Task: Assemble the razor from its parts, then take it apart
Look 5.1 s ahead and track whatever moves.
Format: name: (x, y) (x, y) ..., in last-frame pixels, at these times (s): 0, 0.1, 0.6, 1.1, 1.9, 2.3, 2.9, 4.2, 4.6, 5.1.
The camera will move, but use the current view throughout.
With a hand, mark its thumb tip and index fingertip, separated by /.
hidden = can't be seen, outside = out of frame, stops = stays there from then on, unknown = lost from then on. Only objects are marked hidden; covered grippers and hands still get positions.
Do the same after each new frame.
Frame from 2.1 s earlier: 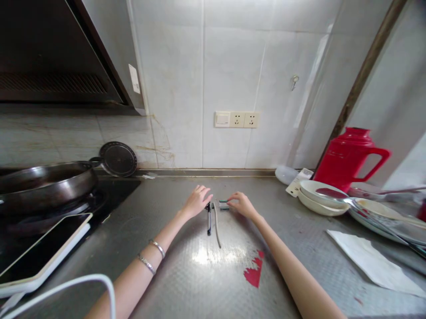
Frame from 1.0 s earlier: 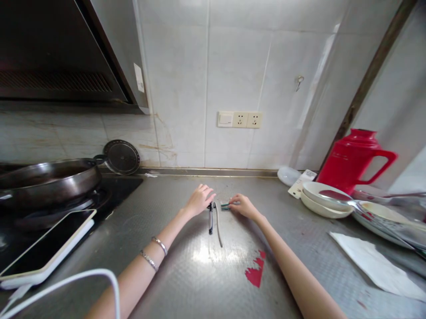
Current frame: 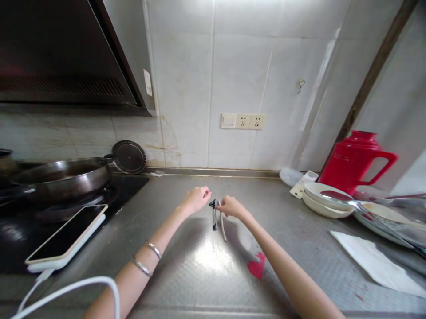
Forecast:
black and silver razor: (214, 214) (214, 214) (214, 214) (260, 208) (273, 214) (277, 216) stops
beige toothbrush: (222, 222) (222, 222) (222, 222) (222, 222) (226, 222) (241, 215) (260, 218) (294, 224) (300, 230) (300, 230)
razor cartridge in clear case: hidden hidden hidden (230, 205) (230, 205) (230, 205) (230, 205) (228, 203) (229, 203) (246, 211)
left hand: (211, 193)/(208, 196) (208, 196)/(206, 199) (207, 208)/(204, 214) (221, 216)/(215, 222) (225, 220)/(222, 218) (239, 215)/(235, 222) (251, 217)/(245, 222) (226, 209)/(225, 197) (227, 209)/(225, 198) (244, 217)/(242, 202)
right hand: (218, 208)/(223, 215) (217, 211)/(221, 217) (215, 215)/(217, 220) (259, 210)/(263, 217) (272, 213)/(276, 218) (250, 202)/(253, 213) (251, 206)/(257, 217) (277, 213)/(284, 220) (279, 209)/(287, 217) (268, 221)/(261, 205)

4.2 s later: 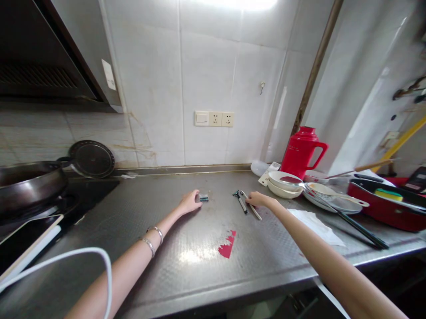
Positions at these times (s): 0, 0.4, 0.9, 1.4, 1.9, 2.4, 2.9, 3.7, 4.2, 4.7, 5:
razor cartridge in clear case: (203, 198) (204, 198) (218, 202) (226, 208) (253, 193) (256, 200) stops
left hand: (201, 204)/(200, 193) (202, 203)/(201, 193) (216, 208)/(215, 194) (224, 214)/(224, 201) (204, 203)/(204, 197) (200, 198)/(199, 197) (200, 198)/(200, 198) (194, 196)/(196, 199) (165, 196)/(166, 203) (165, 201)/(164, 209) (168, 205)/(168, 211)
right hand: (246, 201)/(252, 207) (248, 197)/(254, 204) (237, 208)/(232, 195) (232, 215)/(226, 204) (258, 199)/(253, 191) (263, 203)/(256, 194) (263, 204)/(255, 195) (235, 192)/(237, 196) (208, 198)/(213, 205) (214, 199)/(217, 206) (216, 201)/(219, 207)

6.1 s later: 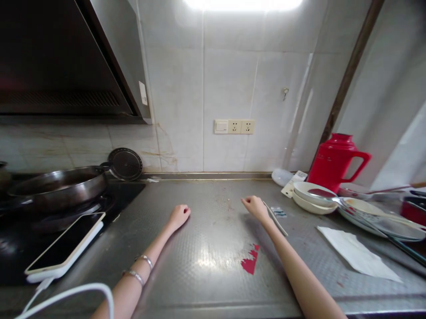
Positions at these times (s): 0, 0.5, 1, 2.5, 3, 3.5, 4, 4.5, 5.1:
black and silver razor: (263, 214) (263, 214) (263, 214) (212, 209) (205, 211) stops
beige toothbrush: (276, 220) (276, 220) (276, 220) (276, 220) (276, 220) (275, 218) (260, 217) (221, 218) (219, 219)
left hand: (188, 209)/(188, 216) (188, 209)/(187, 216) (189, 209)/(188, 216) (214, 217)/(211, 222) (206, 218)/(204, 219) (206, 215)/(203, 219) (206, 216)/(203, 220) (207, 216)/(204, 220) (210, 213)/(204, 220)
right hand: (243, 201)/(247, 208) (263, 209)/(265, 210) (261, 211)/(263, 209) (226, 205)/(231, 214) (273, 213)/(276, 218) (274, 218)/(278, 223) (258, 215)/(262, 224) (221, 218)/(223, 218) (223, 214)/(228, 218)

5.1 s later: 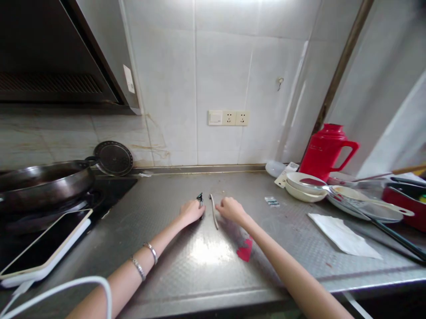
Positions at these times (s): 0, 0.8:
left hand: (204, 206)/(198, 212) (196, 196)/(194, 202)
right hand: (218, 206)/(223, 210) (285, 205)/(271, 192)

